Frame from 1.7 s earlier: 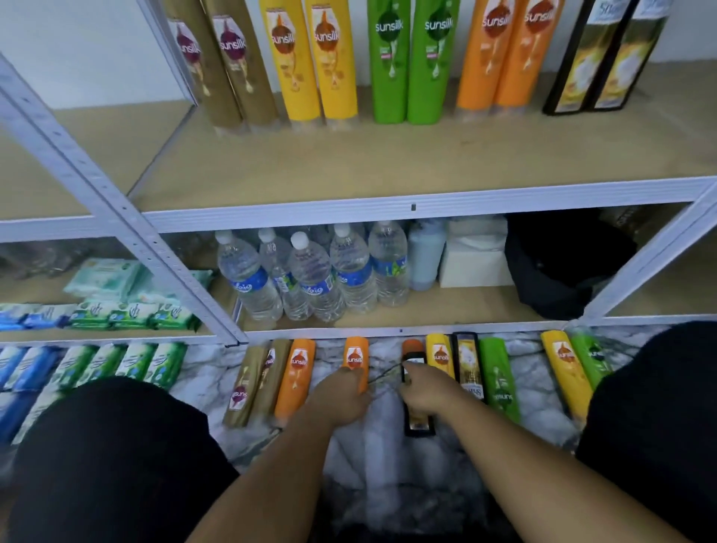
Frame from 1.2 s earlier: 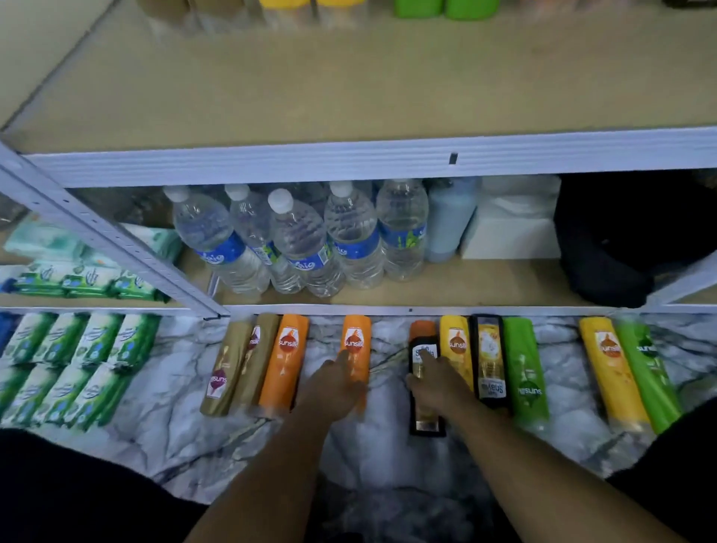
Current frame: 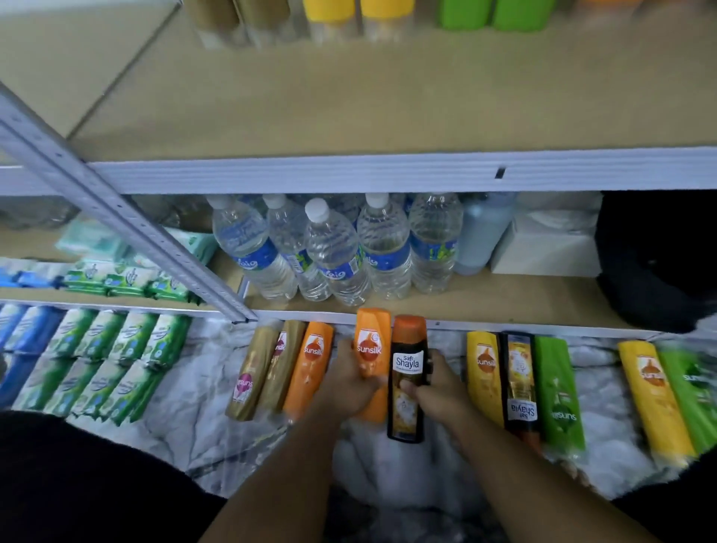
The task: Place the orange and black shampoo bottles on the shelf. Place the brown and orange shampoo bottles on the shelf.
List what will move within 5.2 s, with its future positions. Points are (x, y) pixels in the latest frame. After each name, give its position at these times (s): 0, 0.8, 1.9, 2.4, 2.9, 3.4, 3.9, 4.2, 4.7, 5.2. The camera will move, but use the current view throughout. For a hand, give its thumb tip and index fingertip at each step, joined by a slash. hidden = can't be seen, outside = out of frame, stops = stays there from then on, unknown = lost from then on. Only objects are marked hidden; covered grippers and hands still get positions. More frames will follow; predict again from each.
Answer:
orange Sunsilk bottle: (373, 360) (223, 114) outside outside outside outside stops
black Shayla bottle with orange cap: (408, 378) (348, 139) outside outside stops
orange Sunsilk bottle: (308, 369) (308, 369) (308, 369) (308, 369) (308, 369) (308, 369) (308, 369) (308, 369) (308, 369) (326, 367)
left hand: (385, 379)/(363, 345) (287, 163)/(187, 46) (196, 35)/outside (188, 28)/outside (196, 44)/(174, 22) (198, 138)/(199, 138) (268, 357)/(260, 336) (272, 414)/(266, 372) (277, 402)/(273, 383) (309, 388)/(294, 368)
right hand: (401, 385)/(411, 357) (339, 168)/(371, 70) (235, 52)/outside (248, 62)/(247, 5) (251, 62)/(252, 23) (256, 131)/(276, 114) (286, 341)/(291, 306) (317, 430)/(314, 410) (312, 398)/(315, 390) (315, 378)/(335, 349)

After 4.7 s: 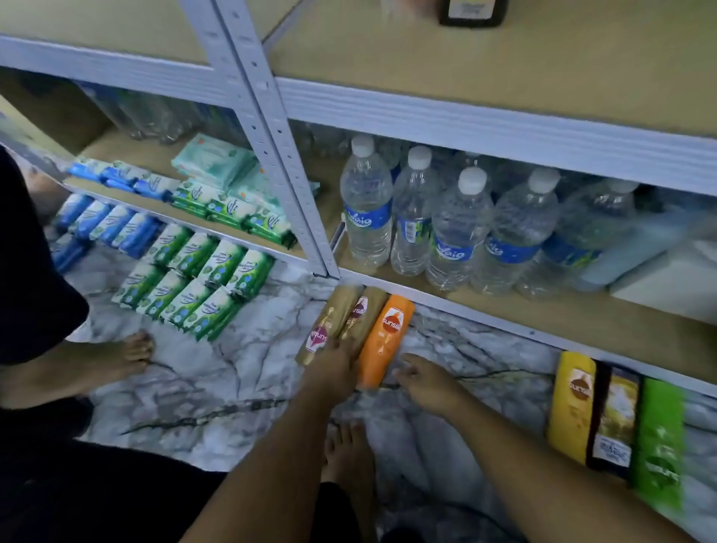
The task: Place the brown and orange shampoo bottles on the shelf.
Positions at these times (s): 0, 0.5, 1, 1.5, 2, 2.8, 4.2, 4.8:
brown Sunsilk bottle: (356, 325) (377, 326) (404, 368) (442, 317) (665, 52) outside outside outside
orange Sunsilk bottle: (384, 340) (404, 339) (435, 377) (492, 325) outside outside outside outside
left hand: (355, 363)/(350, 343) (386, 358)/(373, 334) (415, 382)/(395, 363) (452, 337)/(439, 299) (696, 96)/outside outside outside (644, 119)/(595, 119)
right hand: (394, 370)/(393, 362) (392, 350)/(414, 327) (419, 392)/(438, 377) (468, 340)/(490, 307) outside outside (671, 7)/outside outside

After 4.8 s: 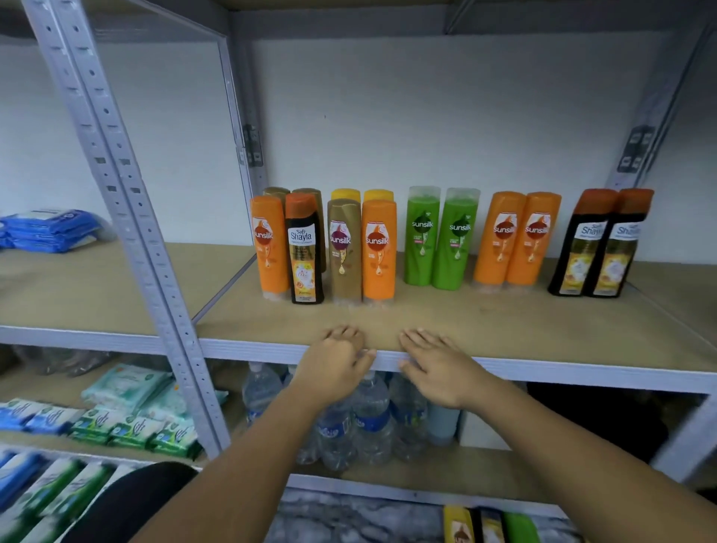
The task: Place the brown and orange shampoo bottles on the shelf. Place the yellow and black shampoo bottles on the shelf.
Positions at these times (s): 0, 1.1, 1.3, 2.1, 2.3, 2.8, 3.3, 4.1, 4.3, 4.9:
yellow Sunsilk bottle: (458, 526) (458, 526) (458, 526) outside outside outside (387, 423) (438, 266) (430, 262) (424, 252)
black Shayla bottle with orange cap: (490, 527) (490, 527) (490, 527) outside outside outside (428, 435) (480, 266) (472, 261) (465, 253)
left hand: (371, 348)/(361, 346) outside outside outside outside outside (394, 449)/(387, 408) (449, 280)/(436, 245) (439, 282)/(422, 243) (435, 293)/(415, 279)
right hand: (401, 360)/(401, 329) outside outside outside outside outside (424, 454)/(433, 417) (471, 275)/(484, 243) (464, 276)/(477, 242) (451, 293)/(463, 264)

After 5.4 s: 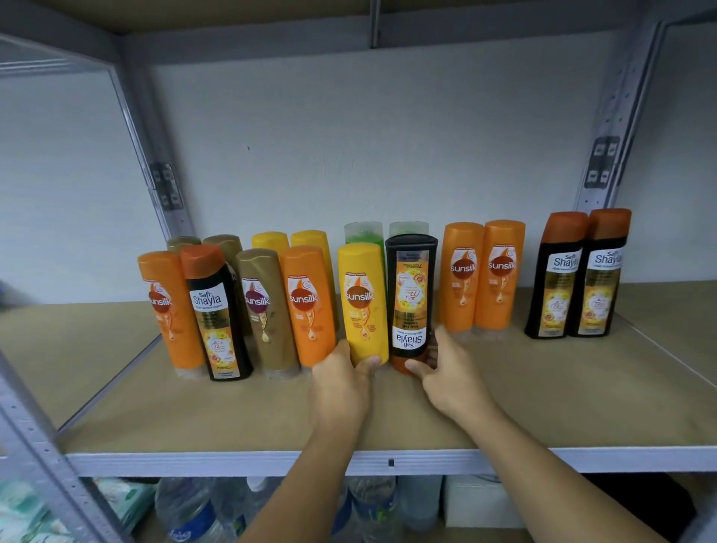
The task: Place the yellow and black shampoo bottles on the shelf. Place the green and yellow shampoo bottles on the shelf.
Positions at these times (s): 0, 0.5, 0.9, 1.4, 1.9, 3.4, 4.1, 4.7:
left hand: (375, 351)/(359, 349) (377, 375)/(362, 356) (371, 426)/(362, 407) outside/(378, 527) outside outside outside outside
right hand: (406, 363)/(417, 329) (408, 385)/(418, 351) (417, 439)/(423, 396) outside/(446, 492) outside outside outside outside

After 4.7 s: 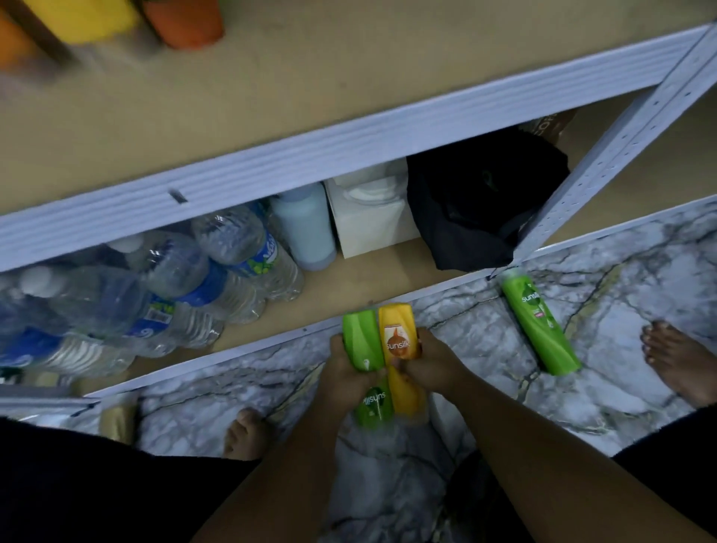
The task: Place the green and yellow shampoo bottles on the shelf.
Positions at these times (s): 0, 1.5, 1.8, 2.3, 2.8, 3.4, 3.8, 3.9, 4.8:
green Sunsilk bottle: (367, 369) hidden outside outside outside outside outside outside outside
yellow Sunsilk bottle: (402, 359) outside outside outside outside outside outside stops
right hand: (390, 363)/(401, 342) outside outside (378, 3)/outside outside outside outside outside (455, 204)/(430, 129)

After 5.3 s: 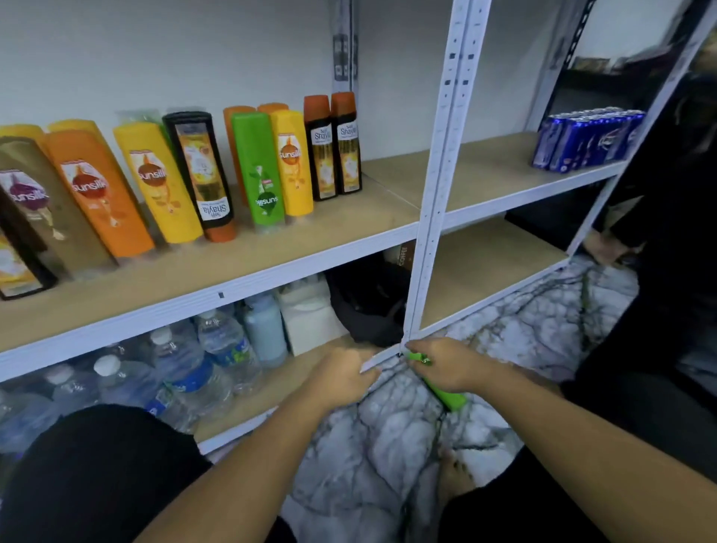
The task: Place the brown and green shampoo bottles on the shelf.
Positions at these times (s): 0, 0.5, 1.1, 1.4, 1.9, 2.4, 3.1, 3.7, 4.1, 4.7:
green Sunsilk bottle: (439, 383) (439, 383) (430, 379) (390, 415) (269, 459) (184, 518) (221, 508) (227, 509) (218, 487) (235, 362)
brown Sunsilk bottle: hidden hidden hidden outside outside outside outside outside (194, 523) (205, 377)
left hand: (379, 365)/(370, 367) (391, 383)/(389, 366) (372, 397)/(369, 388) (338, 420)/(330, 412) (195, 501)/(190, 500) outside outside (182, 526)/outside (189, 508)/(170, 525) (204, 391)/(181, 378)
right hand: (409, 360)/(408, 344) (424, 377)/(429, 363) (420, 380)/(421, 347) (374, 416)/(378, 375) (249, 476)/(251, 430) (160, 540)/(164, 490) (193, 530)/(206, 477) (202, 520)/(215, 489) (205, 499)/(209, 464) (227, 376)/(234, 332)

